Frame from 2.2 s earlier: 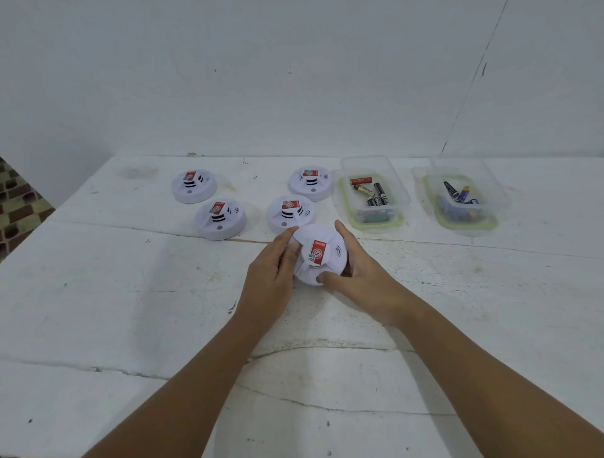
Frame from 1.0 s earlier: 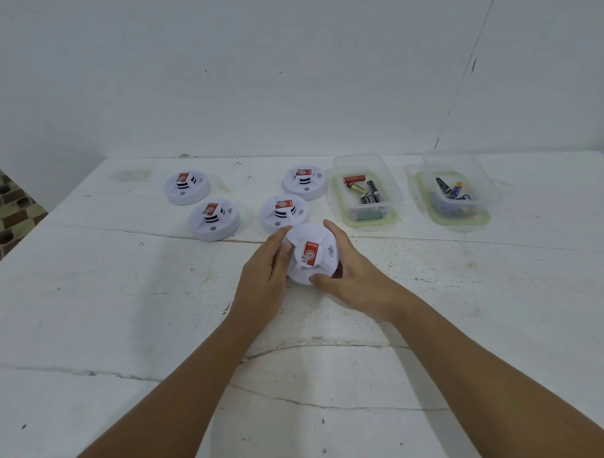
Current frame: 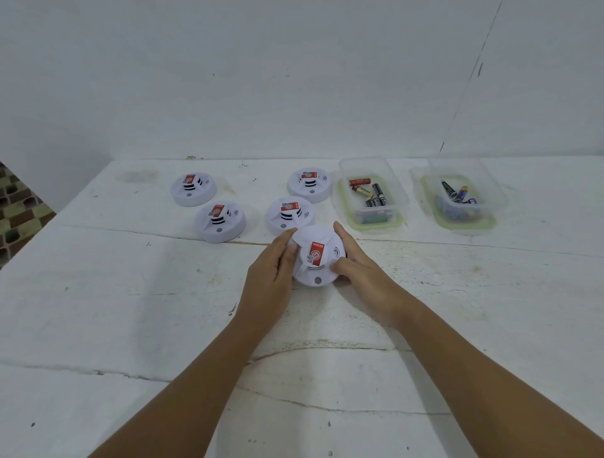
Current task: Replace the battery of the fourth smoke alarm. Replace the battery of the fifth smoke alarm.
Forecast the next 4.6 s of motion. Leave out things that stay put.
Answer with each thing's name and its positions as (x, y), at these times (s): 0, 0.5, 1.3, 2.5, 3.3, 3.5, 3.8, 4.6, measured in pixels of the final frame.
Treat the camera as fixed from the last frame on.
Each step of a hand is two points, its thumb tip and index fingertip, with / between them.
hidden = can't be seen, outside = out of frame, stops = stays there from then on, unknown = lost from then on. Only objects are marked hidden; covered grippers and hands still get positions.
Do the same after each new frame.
white round smoke alarm: (318, 255) (318, 255) (318, 256) (318, 256) (292, 238) (267, 203) (248, 169) (253, 181)
white round smoke alarm: (310, 184) (310, 184) (310, 184) (310, 184) (310, 184) (310, 184) (310, 184) (296, 177)
left hand: (291, 243)/(297, 228) (291, 244)/(297, 229) (291, 243)/(299, 227) (292, 243)/(301, 227) (261, 226)/(272, 215) (238, 190)/(243, 187) (226, 153)/(229, 157) (229, 171)/(230, 168)
right hand: (333, 268)/(333, 226) (332, 267)/(333, 225) (332, 269)/(332, 228) (332, 270)/(334, 229) (280, 275)/(305, 205) (256, 236)/(285, 177) (244, 185)/(260, 149) (306, 189)/(288, 165)

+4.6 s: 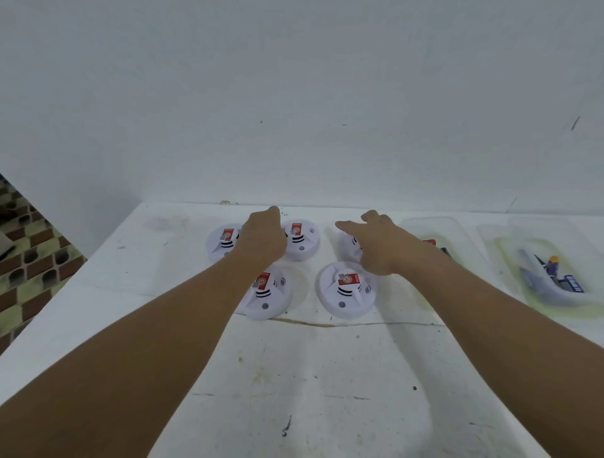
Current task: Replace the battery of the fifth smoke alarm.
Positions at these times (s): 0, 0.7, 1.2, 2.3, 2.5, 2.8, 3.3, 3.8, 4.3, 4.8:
white round smoke alarm: (357, 245) (360, 206) (402, 327) (455, 418) (451, 416) (451, 417) (438, 410) (400, 383) (429, 394) (431, 392)
white smoke alarm mounting plate: hidden hidden (433, 348) outside outside outside outside (500, 390) (536, 422) outside
left hand: (273, 228)/(273, 223) (306, 227)/(307, 203) (395, 319)/(368, 283) (408, 350)/(428, 345) (403, 341)/(419, 331) (391, 333)/(434, 349) (393, 335)/(430, 347) (361, 329)/(384, 317) (380, 329)/(417, 334) (386, 329)/(420, 336)
right hand: (364, 254)/(341, 222) (351, 239)/(340, 181) (410, 275)/(389, 281) (421, 410)/(431, 349) (421, 422)/(430, 351) (422, 418)/(425, 347) (427, 423)/(441, 356) (438, 357)/(455, 326) (419, 391)/(423, 351) (402, 386)/(409, 345)

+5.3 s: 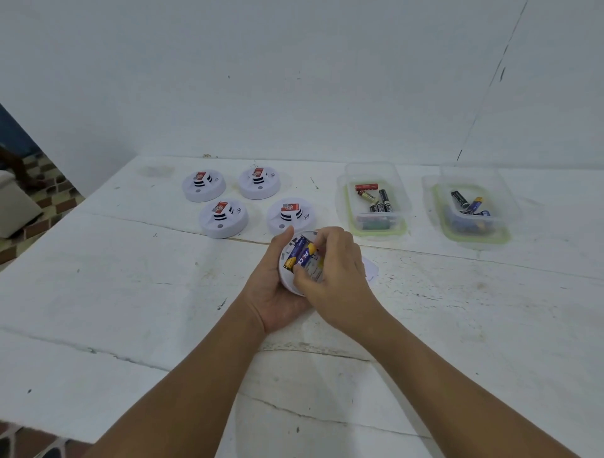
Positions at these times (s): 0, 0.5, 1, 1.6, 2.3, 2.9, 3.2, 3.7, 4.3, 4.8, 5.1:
white round smoke alarm: (308, 263) (310, 262) (308, 261) (308, 261) (310, 263) (309, 263) (313, 258) (393, 210) (417, 207) (383, 207) (327, 228)
blue and yellow battery: (307, 255) (319, 238) hidden hidden (312, 255) hidden hidden hidden (469, 208) stops
blue and yellow battery: (295, 253) (295, 253) (296, 250) (296, 248) (296, 253) (300, 251) (351, 222) (453, 187) (457, 196) (460, 202) (462, 206)
left hand: (296, 232)/(328, 242) (296, 232)/(329, 238) (301, 229)/(324, 242) (301, 229)/(328, 240) (299, 228)/(330, 240) (296, 230)/(323, 239) (296, 223)/(321, 227) (386, 172)/(410, 182) (414, 170)/(430, 180) (377, 170)/(397, 180) (315, 194)/(341, 204)
right hand: (296, 268)/(312, 244) (315, 240)/(316, 228) (297, 252)/(303, 239) (294, 257)/(301, 247) (293, 257)/(308, 255) (305, 256)/(297, 246) (374, 209)/(350, 222) (459, 195)/(456, 184) (501, 198)/(499, 180) (454, 184)/(471, 151) (391, 201)/(385, 193)

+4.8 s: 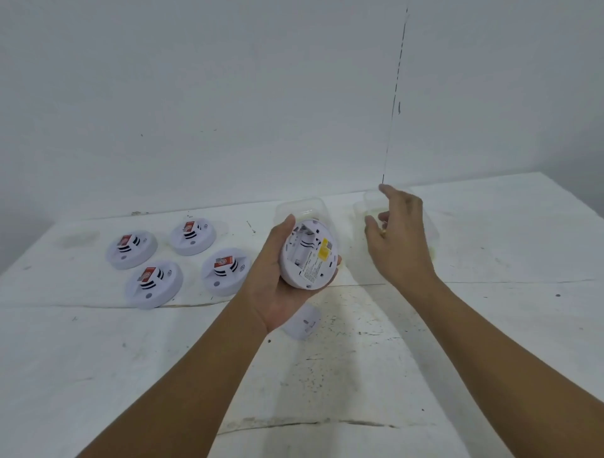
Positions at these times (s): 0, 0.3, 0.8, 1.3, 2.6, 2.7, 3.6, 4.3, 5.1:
white round smoke alarm: (309, 254) (260, 281) (258, 289) (256, 287) (275, 315) (283, 323) (283, 315) stops
black Eveready battery: (308, 249) (308, 249) (308, 249) hidden (290, 297) (297, 302) (298, 300) (277, 314) (255, 301)
left hand: (294, 221)/(318, 224) (240, 250)/(272, 253) (236, 258)/(271, 265) (238, 256)/(271, 265) (261, 284)/(301, 291) (267, 295)/(308, 295) (270, 293)/(309, 290) (275, 293)/(313, 286) (272, 289)/(308, 293)
right hand: (372, 218)/(381, 186) (318, 244)/(311, 237) (324, 230)/(316, 228) (314, 243)/(316, 241) (299, 294)/(303, 282) (303, 300)/(307, 287) (305, 298)/(306, 285) (288, 317)/(284, 301) (261, 312)/(294, 280)

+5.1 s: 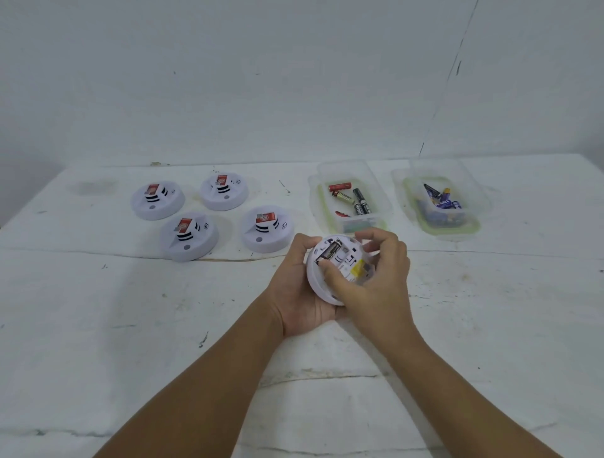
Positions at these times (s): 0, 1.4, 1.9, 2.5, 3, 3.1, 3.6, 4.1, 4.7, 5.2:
white round smoke alarm: (339, 269) (330, 250) (330, 250) (310, 282) (310, 284) (311, 284) (311, 279) (309, 279) (310, 277) (314, 279)
black Eveready battery: (329, 251) (303, 265) stops
black Eveready battery: (359, 209) hidden (351, 174) (330, 265) (326, 265) (326, 265) (331, 262) (332, 263) (315, 259) (318, 264)
left hand: (329, 245)/(364, 252) (321, 221)/(353, 234) (321, 218)/(352, 229) (298, 250)/(337, 266) (305, 253)/(341, 262) (306, 252)/(340, 261) (305, 249)/(340, 258) (302, 247)/(339, 264) (298, 248)/(335, 261) (305, 248)/(336, 259)
right hand: (320, 267)/(355, 236) (368, 202)/(364, 200) (343, 182)/(353, 160) (339, 265)/(341, 254) (339, 266)/(337, 257) (340, 268)/(336, 257) (341, 263)/(339, 250) (318, 268)/(324, 256) (318, 255)/(330, 249) (337, 259)/(333, 245)

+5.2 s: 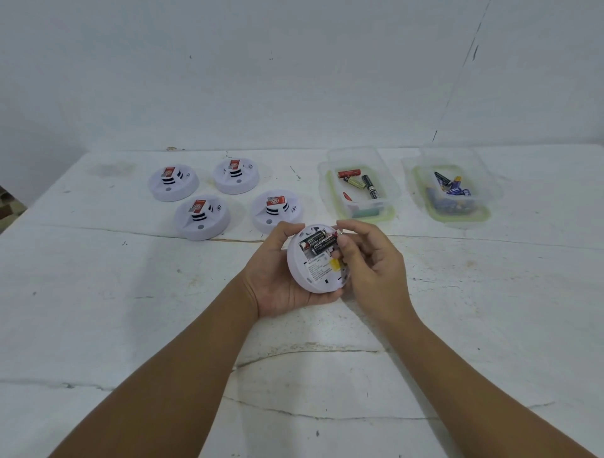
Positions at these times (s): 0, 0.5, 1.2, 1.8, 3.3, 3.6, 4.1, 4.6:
white round smoke alarm: (320, 259) (319, 259) (318, 260) (317, 262) (274, 257) (275, 256) (298, 250) (299, 252)
white smoke alarm mounting plate: hidden hidden hidden hidden (340, 252) (341, 245) (297, 246) (302, 242)
black Eveready battery: (325, 245) (322, 245) (313, 251) (312, 253) (268, 249) (268, 249) hidden hidden
left hand: (312, 229)/(342, 240) (312, 229)/(344, 243) (311, 222)/(340, 233) (311, 225)/(339, 234) (260, 223)/(299, 228) (256, 221)/(298, 227) (290, 225)/(317, 232) (290, 224)/(322, 230)
right hand: (343, 240)/(339, 227) (340, 238)/(337, 230) (328, 245)/(330, 245) (325, 246)/(326, 251) (327, 259)/(344, 237) (323, 254)/(347, 229) (275, 261)/(293, 215) (282, 255)/(302, 213)

